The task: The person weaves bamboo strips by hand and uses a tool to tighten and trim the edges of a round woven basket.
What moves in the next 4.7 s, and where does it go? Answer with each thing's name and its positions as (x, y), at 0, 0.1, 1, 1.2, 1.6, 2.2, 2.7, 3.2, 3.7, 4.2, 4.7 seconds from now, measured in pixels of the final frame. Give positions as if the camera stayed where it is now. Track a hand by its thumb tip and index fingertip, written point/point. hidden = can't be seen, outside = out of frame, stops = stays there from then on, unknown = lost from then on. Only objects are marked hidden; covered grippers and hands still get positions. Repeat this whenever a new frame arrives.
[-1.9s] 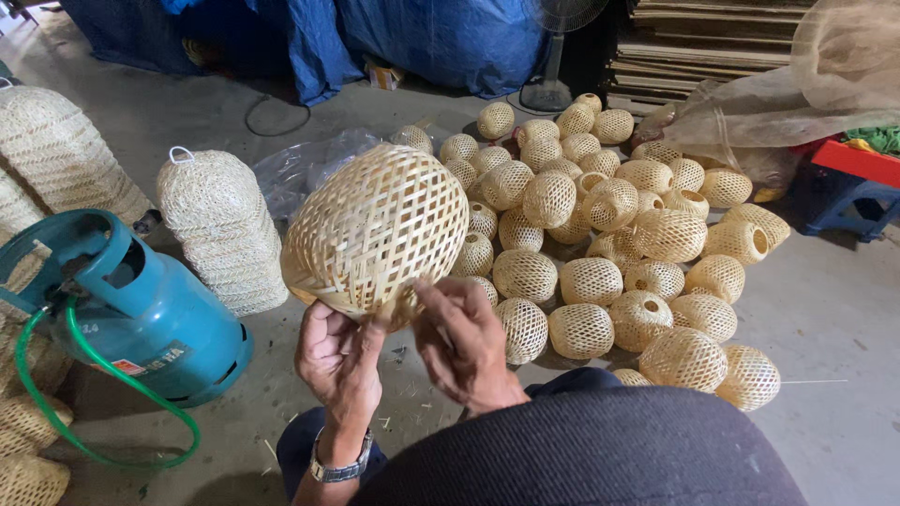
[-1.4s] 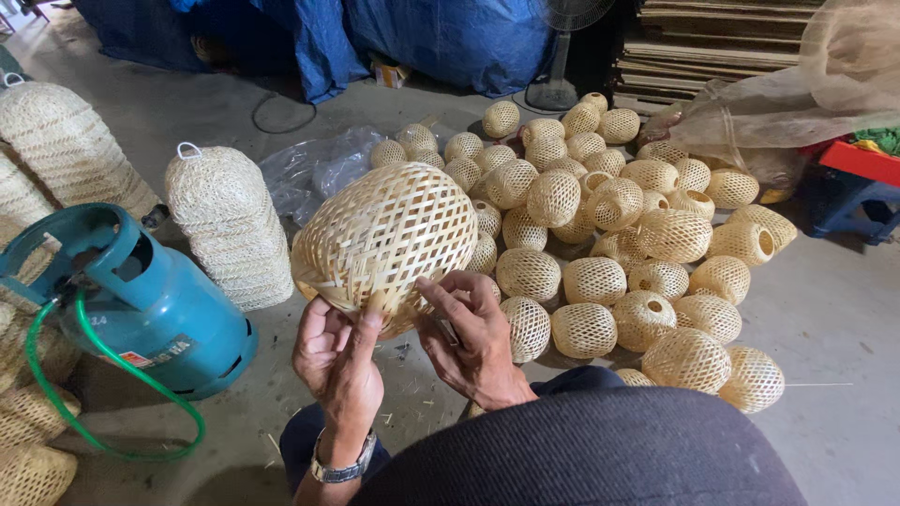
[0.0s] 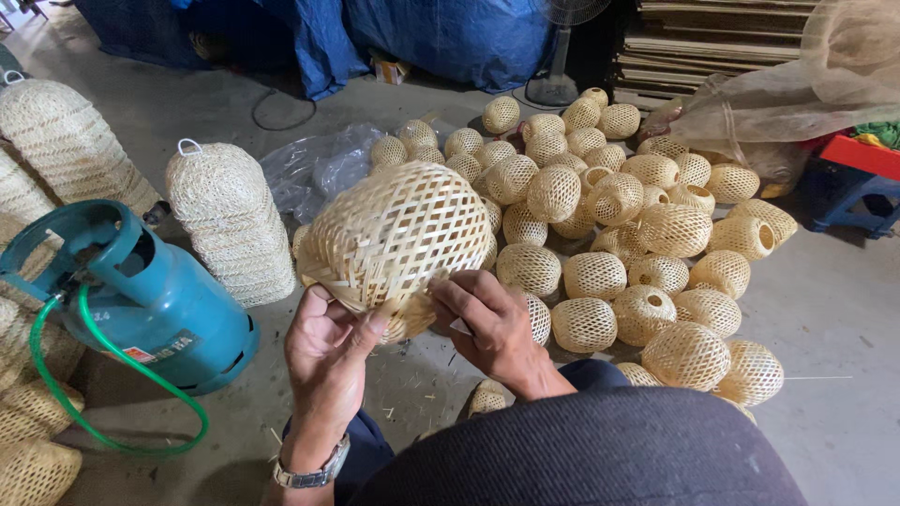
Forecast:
round woven bamboo basket: (395, 247) (390, 243) (385, 235) (389, 236) (400, 233) (387, 226) (383, 226) (389, 233) (384, 232) (377, 233) (371, 231)
knife with wooden handle: (471, 322) (478, 311) (481, 301) (479, 308) (472, 319) (474, 315) (471, 308) (474, 296) (471, 299) (466, 316) (462, 333)
right hand: (437, 316)/(437, 284) (439, 310)/(436, 280) (437, 304)/(437, 278) (433, 314)/(441, 278) (438, 304)/(441, 285) (432, 310)/(428, 296) (433, 307)/(426, 298) (439, 292)/(431, 275) (437, 297)/(428, 271) (427, 319)/(413, 286) (410, 343)/(410, 285)

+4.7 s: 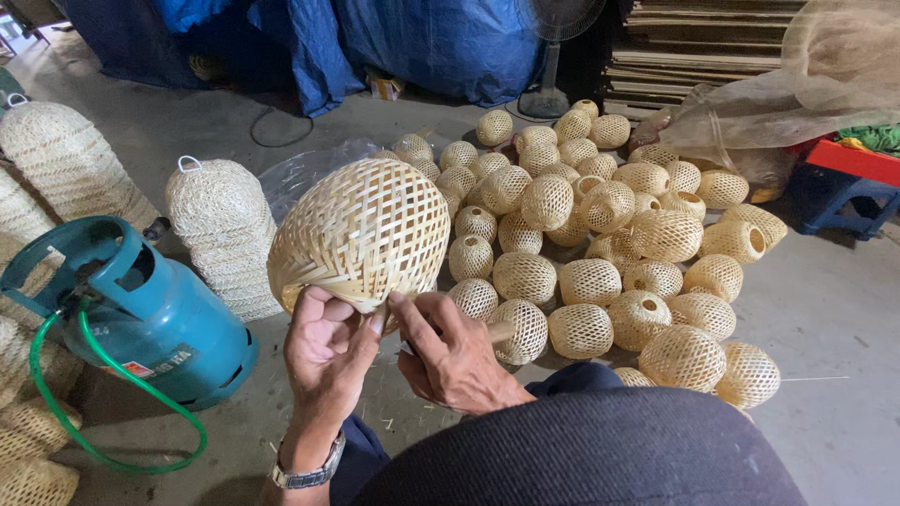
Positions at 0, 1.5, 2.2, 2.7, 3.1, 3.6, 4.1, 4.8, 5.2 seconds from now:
round woven bamboo basket: (360, 242) (361, 241) (363, 245) (369, 237) (388, 253) (379, 258) (355, 252) (367, 259) (364, 261)
knife with wooden handle: (453, 339) (425, 348) (421, 354) (500, 291) (489, 284) (476, 291) (477, 294) (462, 345) (461, 349)
left hand: (377, 319)/(357, 284) (356, 292)/(353, 287) (358, 303)/(356, 289) (363, 322)/(350, 292) (378, 338)/(377, 311) (348, 321)/(354, 291) (347, 321)/(350, 287) (343, 329)/(357, 310) (345, 331)/(356, 303)
right hand: (403, 351)/(399, 293) (406, 342)/(394, 302) (402, 347)/(376, 306) (472, 261)/(496, 217) (486, 251)/(466, 205) (473, 255)/(463, 208) (455, 273)/(456, 269) (398, 365)/(394, 321) (398, 367)/(392, 324)

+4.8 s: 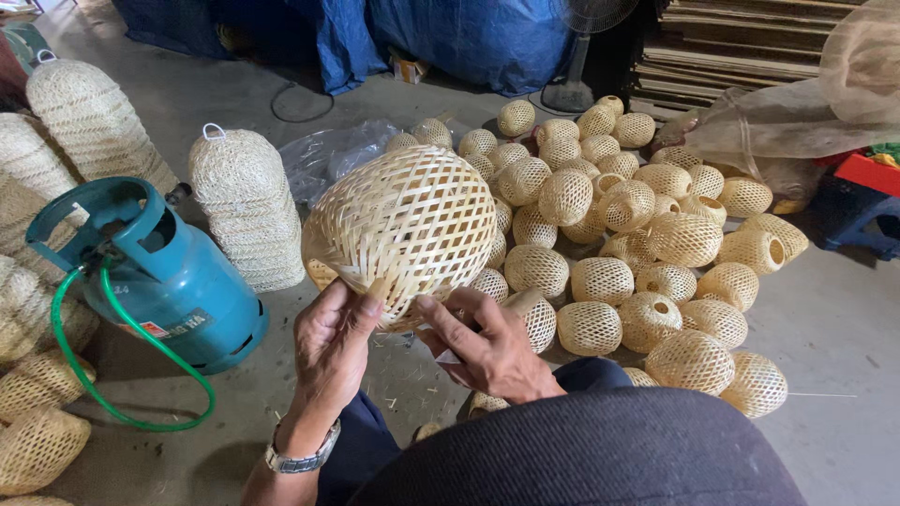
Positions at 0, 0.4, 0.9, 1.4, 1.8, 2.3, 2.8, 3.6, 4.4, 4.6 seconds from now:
round woven bamboo basket: (399, 235) (396, 236) (394, 237) (389, 233) (398, 238) (403, 239) (394, 229) (418, 241) stops
knife with wooden handle: (487, 327) (485, 331) (477, 336) (493, 318) (494, 317) (493, 322) (516, 344) (535, 315) (512, 307) (513, 307)
left hand: (372, 301)/(385, 284) (375, 303)/(385, 277) (376, 301)/(386, 282) (375, 301)/(382, 293) (375, 302)/(392, 285) (379, 302)/(392, 290) (360, 294)/(376, 278) (388, 294)/(378, 261) (397, 314)/(382, 256) (395, 311)/(379, 249)
right hand: (420, 342)/(422, 297) (420, 344)/(420, 300) (423, 347)/(423, 299) (444, 325)/(441, 290) (436, 319)/(444, 297) (435, 323)/(443, 302) (513, 326)/(478, 316) (546, 274)/(532, 230) (500, 280)/(500, 232) (499, 280)/(506, 230)

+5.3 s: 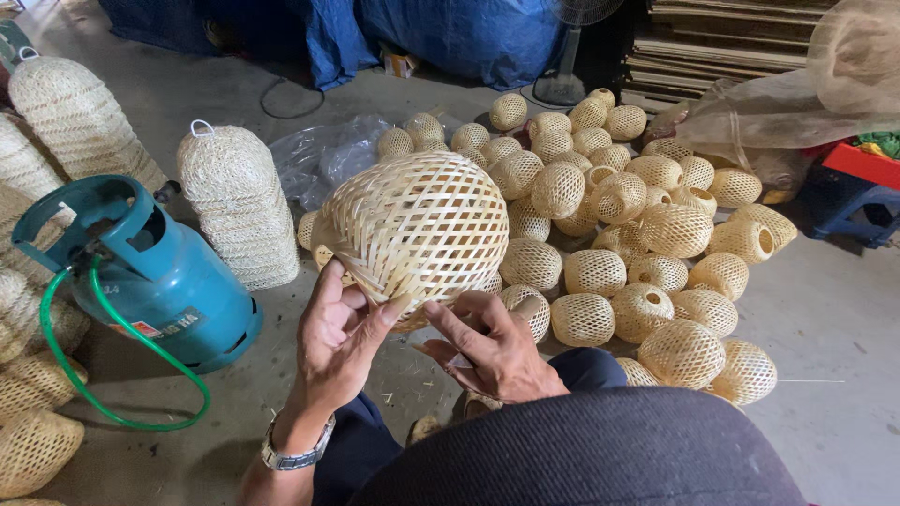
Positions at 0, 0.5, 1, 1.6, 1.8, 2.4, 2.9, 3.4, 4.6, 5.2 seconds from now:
round woven bamboo basket: (411, 239) (411, 238) (412, 241) (407, 241) (398, 233) (388, 224) (379, 222) (389, 222) (390, 221) (387, 215)
knife with wooden handle: (487, 340) (488, 338) (477, 342) (486, 335) (483, 339) (479, 336) (485, 347) (500, 330) (508, 336) (514, 330)
left hand: (396, 305)/(379, 250) (397, 306)/(379, 246) (400, 318)/(379, 244) (396, 324)/(379, 256) (402, 322)/(377, 251) (391, 312)/(363, 245) (386, 299)/(356, 237) (408, 316)/(369, 246) stops
right hand: (428, 354)/(426, 305) (428, 358)/(432, 302) (420, 350)/(426, 300) (432, 336)/(432, 302) (444, 317)/(446, 283) (464, 314)/(449, 341) (477, 351)/(451, 349) (466, 331)/(464, 311) (466, 333)/(467, 312) (474, 338)/(471, 309)

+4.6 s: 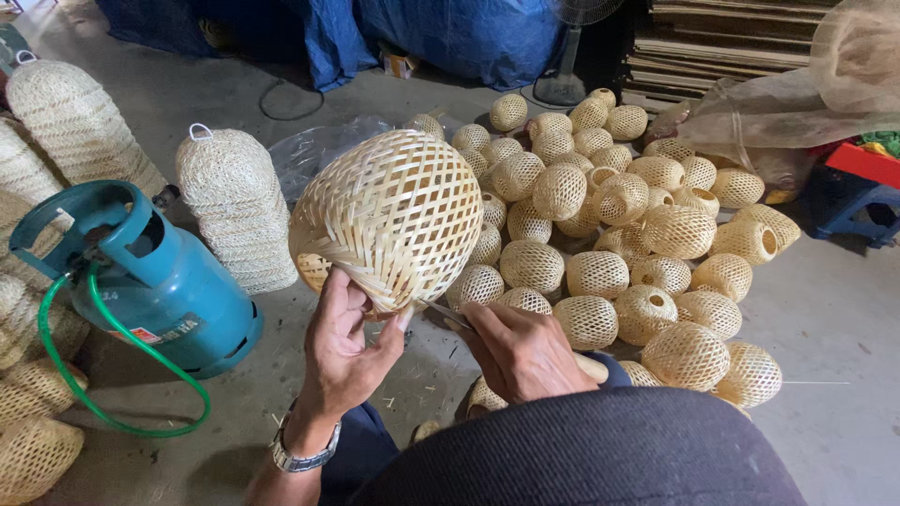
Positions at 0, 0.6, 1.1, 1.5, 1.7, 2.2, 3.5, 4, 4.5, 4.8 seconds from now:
round woven bamboo basket: (387, 222) (383, 216) (386, 218) (384, 218) (374, 213) (366, 210) (388, 220) (398, 223) (407, 225) (405, 227)
knife with wooden handle: (506, 337) (512, 331) (511, 333) (496, 334) (500, 339) (489, 336) (508, 336) (499, 335) (497, 321) (482, 328)
right hand: (464, 335)/(465, 314) (472, 340)/(470, 310) (468, 330)/(468, 311) (458, 325)/(456, 304) (457, 333)/(458, 313) (447, 330)/(448, 309) (465, 329)/(468, 314) (460, 325)/(459, 301) (468, 321)/(463, 293) (447, 322)/(451, 288)

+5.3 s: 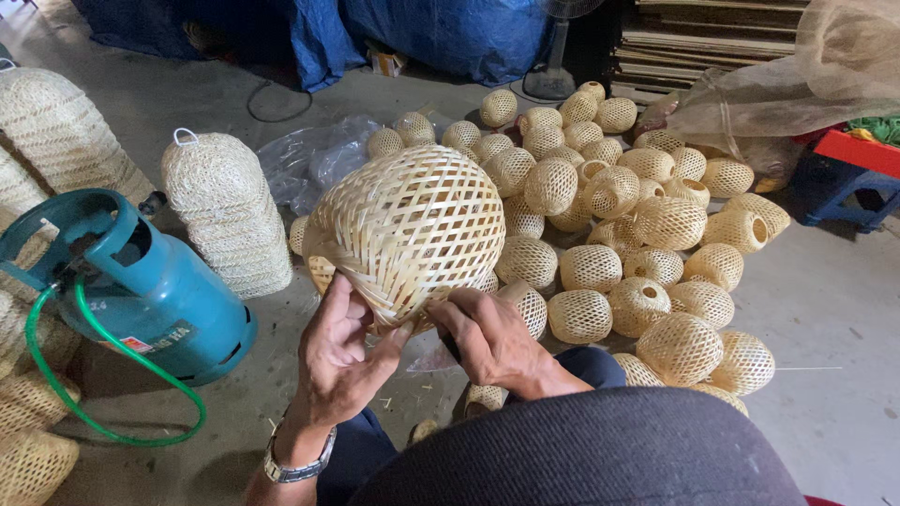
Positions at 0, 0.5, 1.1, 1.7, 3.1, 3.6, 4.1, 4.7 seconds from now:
round woven bamboo basket: (404, 236) (409, 237) (384, 223) (383, 217) (377, 214) (385, 215) stops
knife with wooden handle: (464, 337) (463, 345) (477, 339) (503, 340) (476, 338) (490, 339) (507, 338) (494, 334)
right hand: (442, 327)/(441, 300) (447, 328)/(445, 305) (458, 345)/(445, 317) (450, 338)/(442, 313) (439, 328)/(437, 298) (439, 331)/(434, 310) (451, 333)/(455, 318) (445, 323)/(443, 306)

